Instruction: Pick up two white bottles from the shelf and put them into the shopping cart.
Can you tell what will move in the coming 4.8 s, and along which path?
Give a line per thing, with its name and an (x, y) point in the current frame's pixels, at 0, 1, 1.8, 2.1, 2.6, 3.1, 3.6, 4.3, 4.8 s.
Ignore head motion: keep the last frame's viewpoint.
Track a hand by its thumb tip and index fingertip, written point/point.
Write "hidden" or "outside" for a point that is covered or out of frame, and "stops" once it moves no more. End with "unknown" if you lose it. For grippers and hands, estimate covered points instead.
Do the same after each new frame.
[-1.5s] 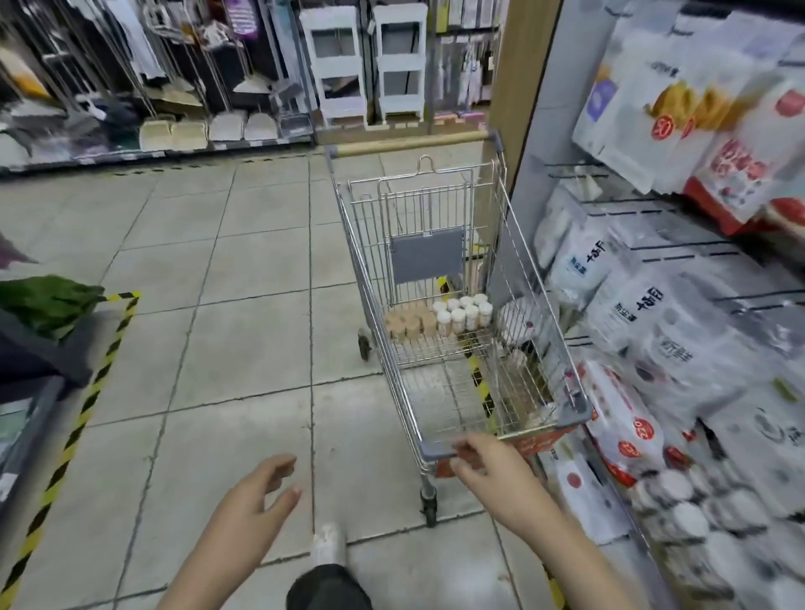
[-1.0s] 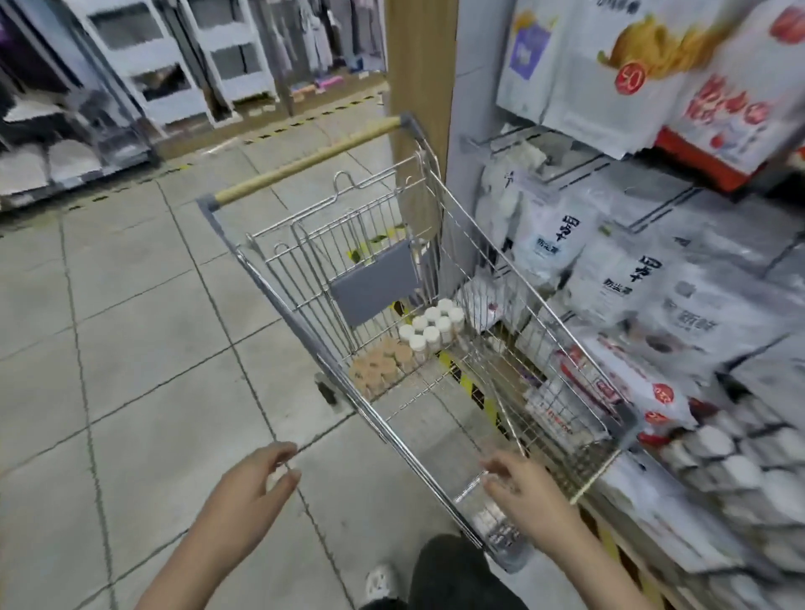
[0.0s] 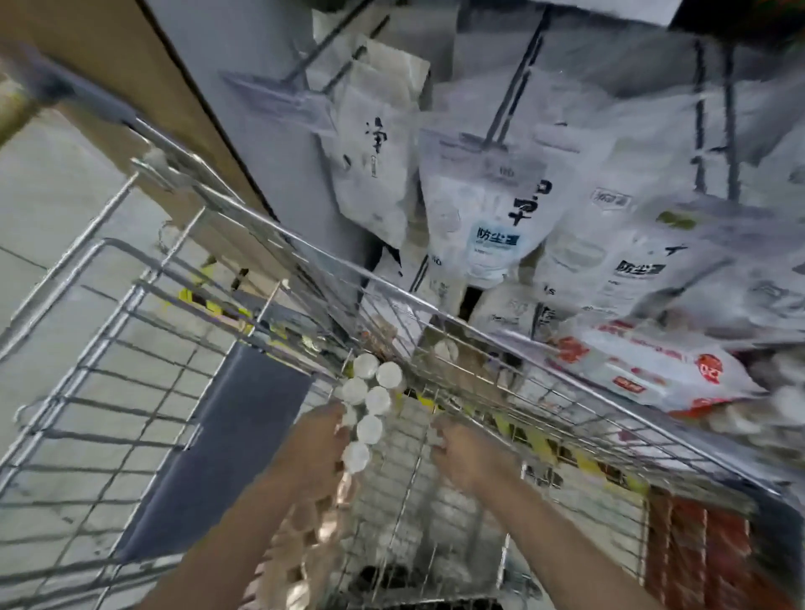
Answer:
white-lidded toothpick bottle: (366, 367) (376, 368) (438, 439) outside hidden hidden hidden hidden hidden
white-lidded toothpick bottle: (390, 376) hidden (582, 509) outside hidden hidden hidden hidden hidden
left hand: (358, 433)/(347, 432) (377, 372)/(370, 349) (431, 457)/(422, 407) outside unknown
right hand: (433, 440)/(431, 418) (423, 421)/(405, 391) (573, 541)/(622, 483) outside unknown

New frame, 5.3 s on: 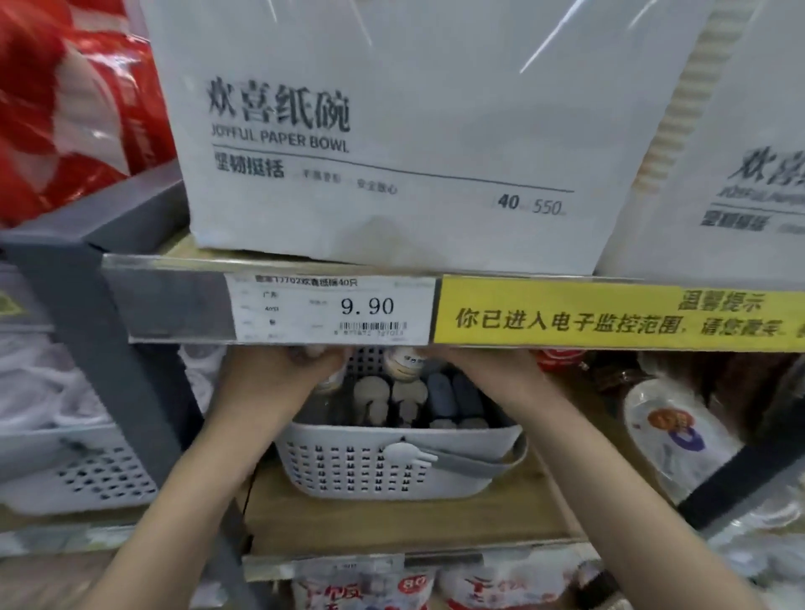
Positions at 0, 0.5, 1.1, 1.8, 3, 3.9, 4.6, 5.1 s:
white-lidded toothpick bottle: (330, 371) (329, 382) (340, 386) (337, 386) hidden hidden hidden hidden
white-lidded toothpick bottle: (405, 361) (346, 347) hidden hidden hidden hidden hidden hidden
left hand: (351, 347)/(336, 323) (333, 391)/(331, 363) (344, 421)/(334, 399) (331, 389)/(316, 386) unknown
right hand: (421, 337)/(429, 316) (356, 369)/(350, 361) (350, 394)/(334, 380) (360, 379)/(364, 396) unknown

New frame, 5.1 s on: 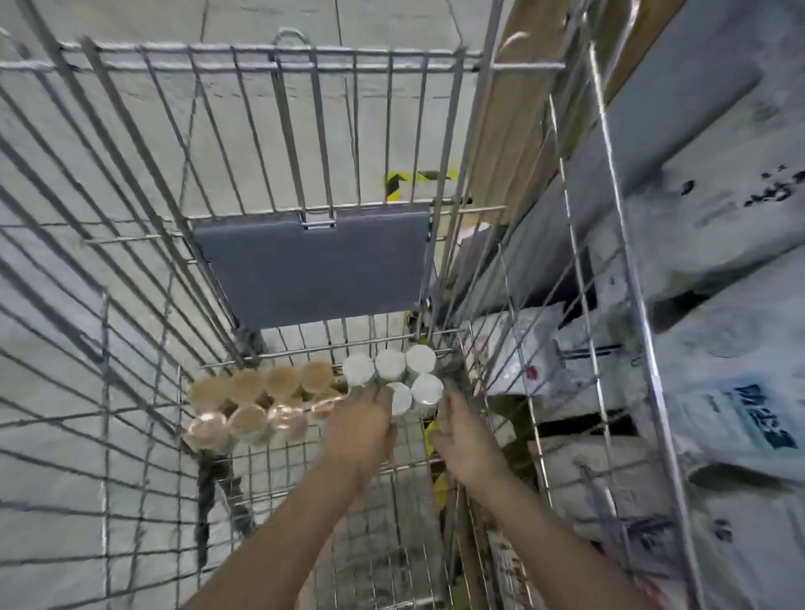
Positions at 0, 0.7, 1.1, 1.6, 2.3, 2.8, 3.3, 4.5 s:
white-lidded toothpick bottle: (398, 400) (392, 411) (333, 547) hidden hidden hidden hidden hidden
white-lidded toothpick bottle: (426, 394) (440, 419) (507, 576) hidden hidden hidden hidden hidden
left hand: (391, 415)/(389, 381) (393, 451)/(390, 394) (366, 583)/(339, 500) unknown
right hand: (428, 430)/(436, 394) (427, 434)/(448, 398) outside/(536, 563) unknown

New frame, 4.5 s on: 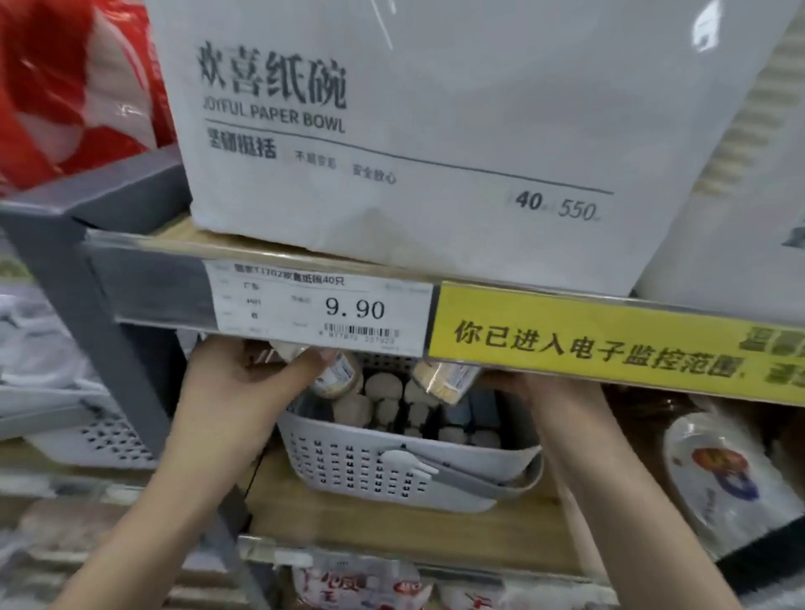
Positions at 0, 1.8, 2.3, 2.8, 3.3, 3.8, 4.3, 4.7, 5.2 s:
white-lidded toothpick bottle: (324, 369) hidden (337, 382) (353, 400) (353, 400) (353, 400) hidden hidden hidden
white-lidded toothpick bottle: hidden (343, 379) (382, 386) (398, 402) hidden hidden hidden hidden hidden

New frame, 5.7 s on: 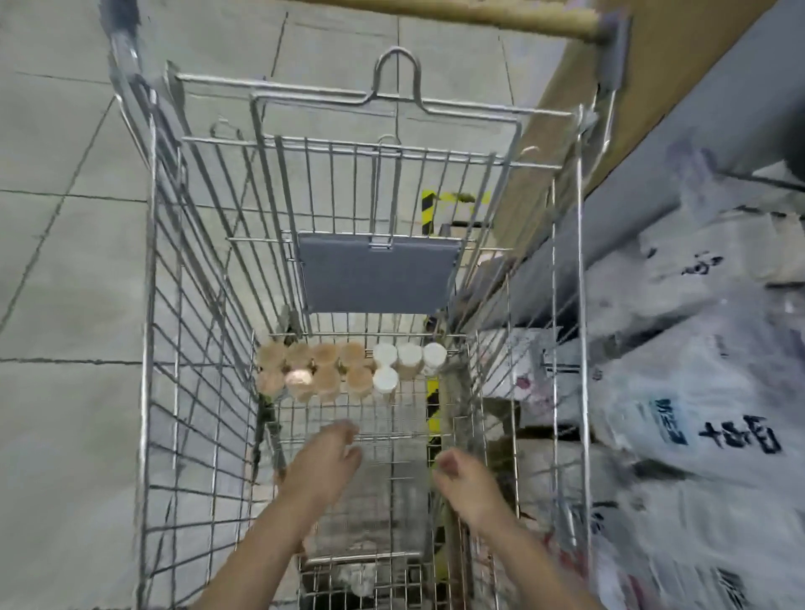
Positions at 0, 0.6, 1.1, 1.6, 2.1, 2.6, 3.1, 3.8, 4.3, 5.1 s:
white-lidded toothpick bottle: (385, 384) (390, 380) (388, 390) (373, 396) outside hidden hidden hidden hidden hidden
white-lidded toothpick bottle: (433, 358) (433, 358) (444, 369) (482, 417) outside hidden hidden hidden hidden hidden
left hand: (362, 439)/(359, 421) (397, 384)/(382, 359) (389, 409)/(382, 378) (378, 410)/(373, 371) outside unknown
right hand: (432, 472)/(431, 469) (423, 372)/(437, 348) (432, 371)/(448, 357) (477, 423)/(504, 394) unknown

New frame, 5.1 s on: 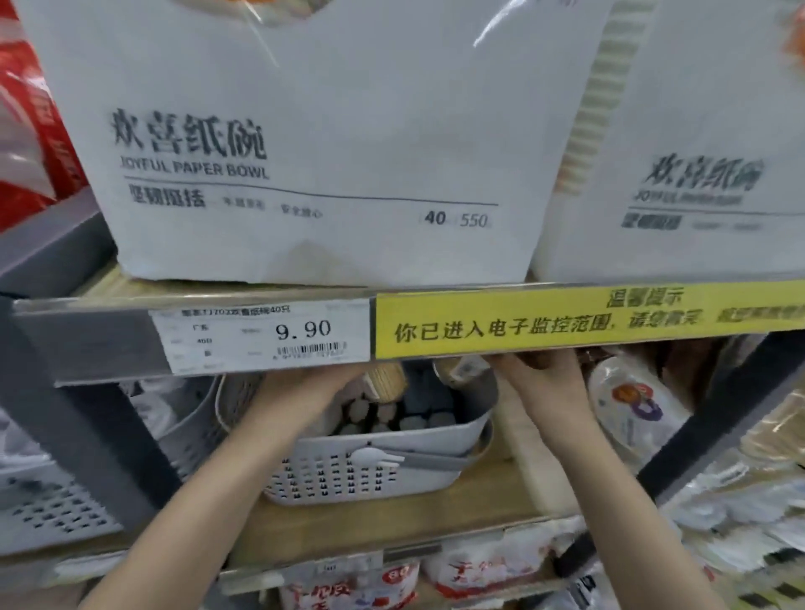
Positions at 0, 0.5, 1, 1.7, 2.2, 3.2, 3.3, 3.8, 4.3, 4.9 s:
white-lidded toothpick bottle: (381, 379) (415, 399) (418, 410) (417, 409) (422, 409) (421, 378) (420, 378) (418, 403) hidden hidden
white-lidded toothpick bottle: (460, 369) (464, 392) (467, 398) (462, 364) (458, 374) (460, 382) (460, 383) (458, 410) hidden hidden
left hand: (402, 348)/(370, 326) (425, 418)/(423, 384) (411, 396)/(414, 388) (420, 398)/(421, 387) (429, 418)/(429, 391) (441, 369)/(416, 341) (435, 361)/(408, 338) (288, 529)/(284, 472) unknown
right hand: (474, 347)/(489, 322) (458, 409)/(440, 371) (459, 392)/(438, 375) (447, 362)/(443, 331) (446, 377)/(424, 344) (452, 363)/(429, 337) (457, 356)/(440, 337) (373, 489)/(345, 466) outside outside

